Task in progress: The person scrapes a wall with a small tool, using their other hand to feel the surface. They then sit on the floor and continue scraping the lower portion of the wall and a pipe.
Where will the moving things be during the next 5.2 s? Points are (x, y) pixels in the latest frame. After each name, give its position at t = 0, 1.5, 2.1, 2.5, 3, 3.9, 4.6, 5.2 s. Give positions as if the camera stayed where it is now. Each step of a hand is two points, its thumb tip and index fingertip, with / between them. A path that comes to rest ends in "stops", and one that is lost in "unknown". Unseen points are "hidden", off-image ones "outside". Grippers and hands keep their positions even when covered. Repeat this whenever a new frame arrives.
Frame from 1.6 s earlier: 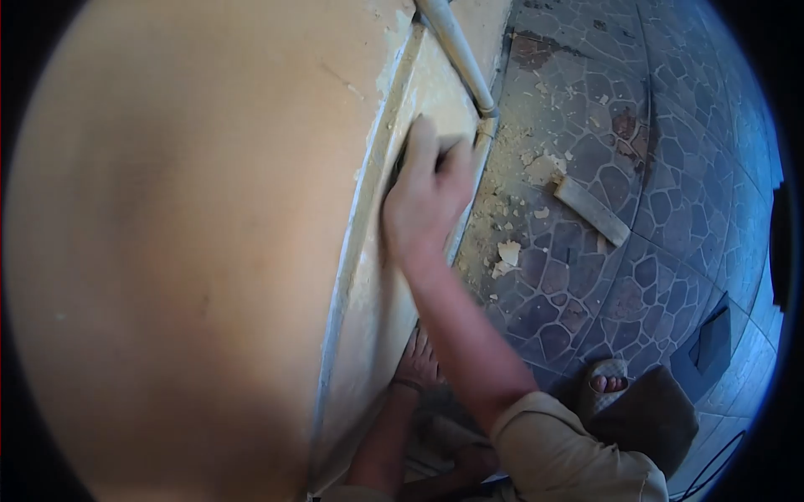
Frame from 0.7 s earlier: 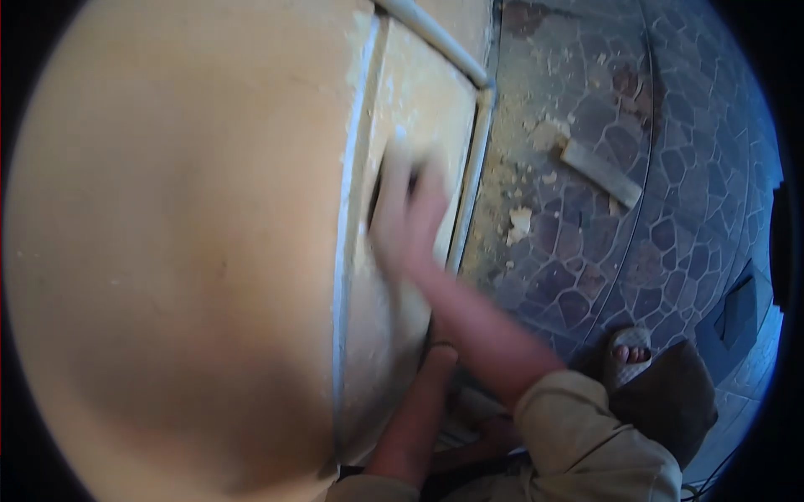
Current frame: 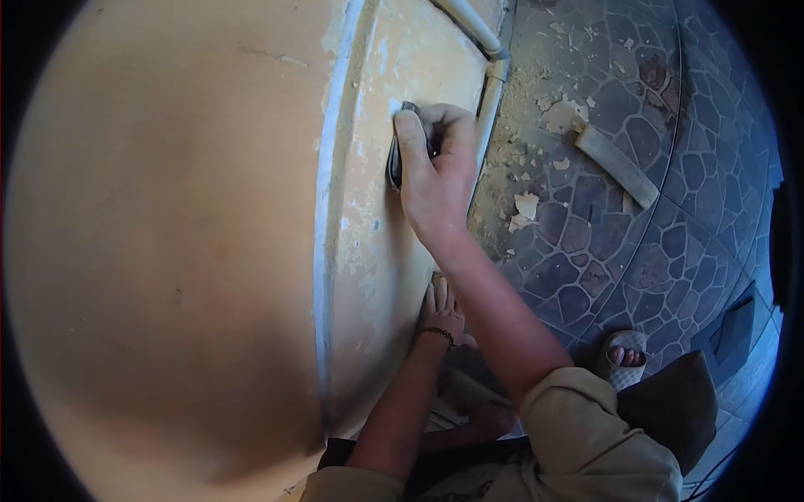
dark folded sandpaper: (410, 143) (405, 212) (409, 194) (406, 200) (401, 206) (405, 187) (406, 149) (408, 206)
left hand: (475, 313)/(462, 284) (456, 300)/(452, 278) (453, 305)/(456, 279) (468, 311)/(459, 279) (465, 310)/(461, 282) (475, 343)/(464, 283) (476, 334)/(463, 282) (475, 318)/(464, 283)
right hand: (396, 133)/(412, 131) (390, 179)/(393, 178) (391, 177)/(399, 175) (390, 174)/(398, 170) (379, 184)/(390, 179) (380, 166)/(388, 161) (373, 156)/(383, 155) (380, 192)/(391, 196)

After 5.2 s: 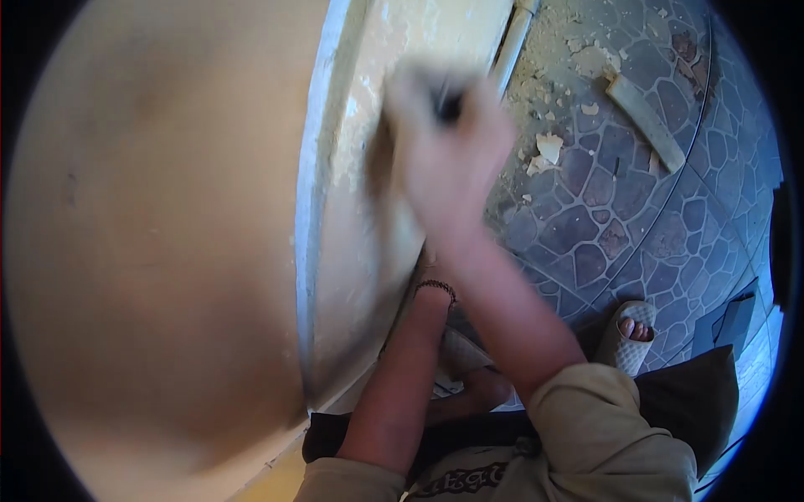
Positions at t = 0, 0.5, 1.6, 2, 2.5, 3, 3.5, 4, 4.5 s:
dark folded sandpaper: (438, 100) (398, 187) (389, 166) (371, 222) (360, 255) (400, 148) (393, 161) (365, 258) (416, 195)
left hand: (477, 273)/(467, 232) (476, 300)/(466, 226) (471, 278)/(466, 224) (475, 291)/(468, 221) (476, 303)/(465, 228) (479, 276)/(464, 223) (481, 280)/(468, 228) (472, 298)/(463, 231) (480, 250)/(459, 208)
right hand: (401, 79)/(416, 86) (350, 177)/(362, 181) (332, 165)/(362, 169) (326, 216)/(353, 220) (337, 226)/(355, 220) (360, 147)/(387, 153) (367, 162)/(400, 176) (369, 213)/(390, 223) (432, 154)/(431, 163)

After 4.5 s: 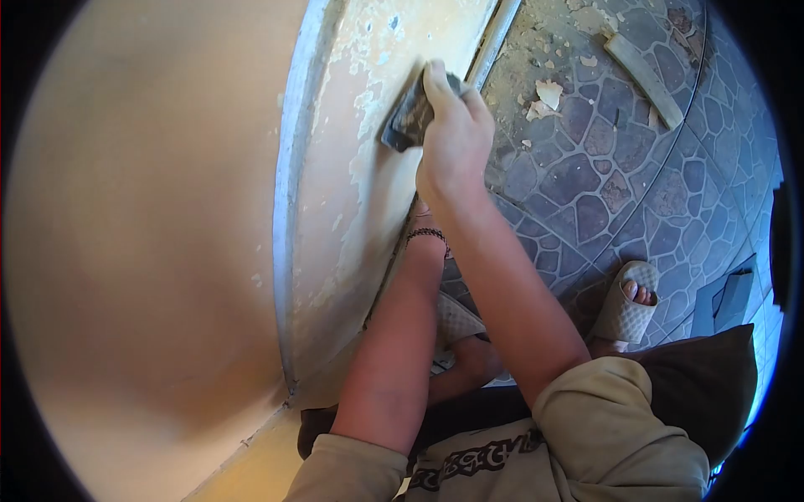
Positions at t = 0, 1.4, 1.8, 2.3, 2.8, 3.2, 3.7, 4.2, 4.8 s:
dark folded sandpaper: (416, 110) (488, 107) (462, 115) (442, 111) (388, 118) (394, 101) (382, 134) (390, 108) (408, 115)
left hand: (476, 204)/(455, 158) (470, 263)/(463, 175) (470, 261)/(464, 173) (470, 263)/(462, 181) (468, 252)/(463, 177) (471, 242)/(463, 175) (469, 194)/(444, 158) (412, 178)/(431, 157) (412, 166)/(427, 146)
right hand: (435, 67)/(432, 80) (504, 62)/(444, 69) (482, 93)/(455, 77) (424, 121)/(418, 113) (376, 102)/(383, 103) (387, 90)/(399, 101) (377, 97)/(386, 99) (380, 88)/(393, 92) (391, 101)/(391, 104)

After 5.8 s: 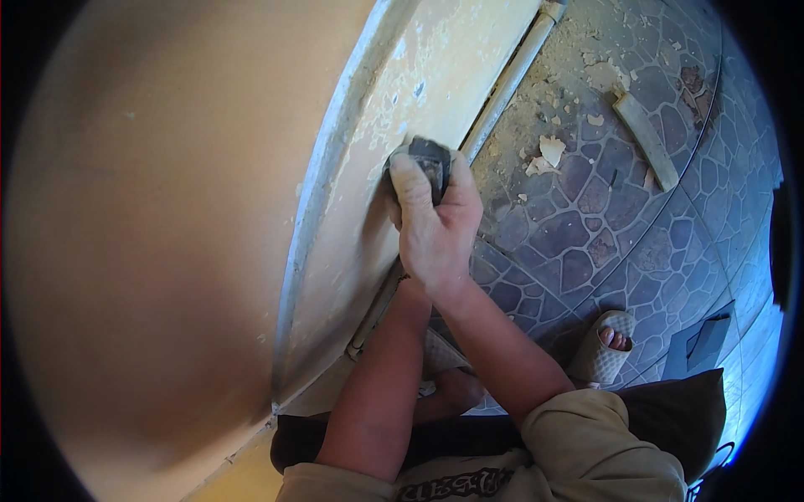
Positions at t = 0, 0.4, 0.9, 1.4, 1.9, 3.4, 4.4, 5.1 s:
dark folded sandpaper: (421, 171) (423, 171) (415, 172) (411, 174) (403, 186) (495, 36) (467, 55) (503, 15)
left hand: (414, 214)/(425, 193) (414, 219)/(424, 198) (411, 226)/(428, 202) (409, 227)/(426, 207) (404, 226)/(423, 205) (457, 301)/(452, 230) unknown
right hand: (408, 153)/(409, 147) (406, 156)/(408, 150) (400, 158)/(404, 150) (396, 159)/(399, 151) (382, 170)/(393, 157) (463, 26)/(463, 33) (451, 31)/(460, 31) (469, 9)/(479, 23)

